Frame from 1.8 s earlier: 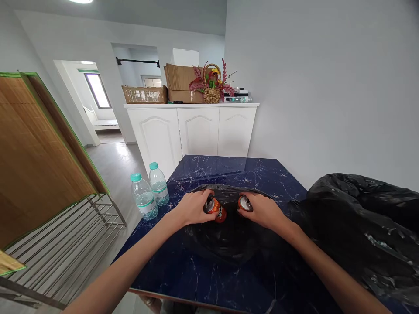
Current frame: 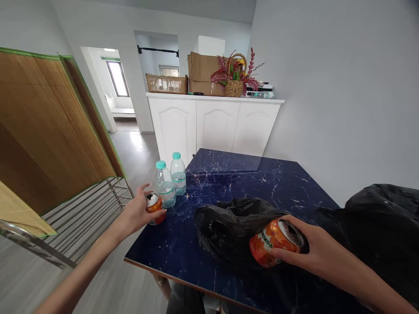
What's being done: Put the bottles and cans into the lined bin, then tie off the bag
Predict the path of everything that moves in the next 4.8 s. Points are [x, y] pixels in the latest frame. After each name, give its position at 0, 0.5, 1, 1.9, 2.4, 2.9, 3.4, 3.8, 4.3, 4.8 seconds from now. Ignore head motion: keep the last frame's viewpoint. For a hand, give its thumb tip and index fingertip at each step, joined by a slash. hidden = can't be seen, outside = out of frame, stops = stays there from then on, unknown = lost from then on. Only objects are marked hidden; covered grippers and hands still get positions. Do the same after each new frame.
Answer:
orange soda can: [155, 208] [162, 204] stops
orange soda can: [276, 242] [277, 246] [253, 242] [144, 228] [149, 221] stops
loose black plastic bag: [234, 233] [234, 233] [234, 233] [234, 233] [234, 233] [265, 233] [248, 233] [227, 239] [238, 258] [244, 271]
left hand: [167, 208]/[153, 185] [173, 208]/[157, 180] [243, 269]/[234, 222] [157, 232]/[144, 225] [156, 233]/[126, 221] [226, 203]/[229, 198] [237, 191]/[224, 195] [204, 201]/[197, 206] [184, 232]/[176, 230] [210, 263]/[214, 234]
right hand: [270, 246]/[268, 225] [273, 252]/[268, 229] [252, 250]/[251, 222] [268, 247]/[262, 236] [285, 244]/[290, 217] [302, 264]/[294, 244] [286, 272]/[287, 238] [257, 260]/[256, 229] [284, 238]/[272, 227] [295, 301]/[285, 257]

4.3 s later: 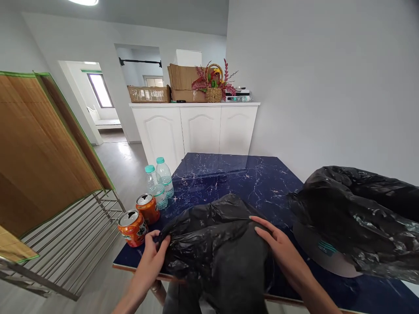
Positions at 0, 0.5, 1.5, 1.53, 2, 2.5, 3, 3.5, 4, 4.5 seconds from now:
loose black plastic bag: [219, 249] [222, 255] [236, 249] [236, 249] [226, 238] [228, 254] [239, 247] [242, 233] [230, 231] [231, 251]
left hand: [170, 232]/[163, 232] [196, 258]/[199, 231] [209, 239]/[205, 219] [206, 241]/[203, 220] [192, 258]/[196, 230] [187, 276]/[200, 269] [191, 262]/[198, 236] [202, 255]/[213, 232] [192, 274]/[201, 237] [183, 291]/[199, 273]
right hand: [257, 224]/[250, 218] [264, 275]/[264, 243] [214, 214]/[214, 203] [217, 212]/[217, 202] [233, 311]/[216, 260] [266, 273]/[270, 285] [208, 277]/[199, 246] [218, 239]/[212, 219] [242, 225]/[235, 210] [192, 308]/[185, 264]

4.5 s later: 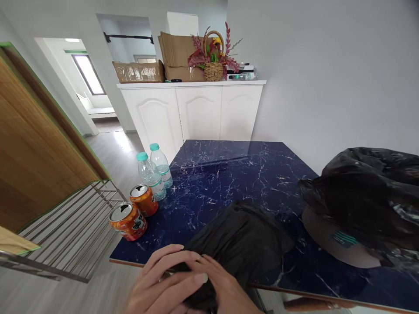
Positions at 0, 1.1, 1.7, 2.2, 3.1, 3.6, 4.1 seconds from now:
loose black plastic bag: [236, 249] [243, 237] [240, 234] [239, 231] [253, 221] [277, 176] [290, 173]
left hand: [181, 295]/[199, 280] [226, 285]/[236, 240] [234, 231]/[246, 213] [236, 236]/[243, 211] [264, 248]/[260, 228] [292, 184]/[286, 179] [301, 195]/[309, 183]
right hand: [192, 309]/[184, 261] [250, 278]/[237, 253] [243, 237]/[235, 217] [245, 232]/[238, 209] [286, 240]/[279, 215] [281, 234]/[277, 210] [281, 234]/[275, 212]

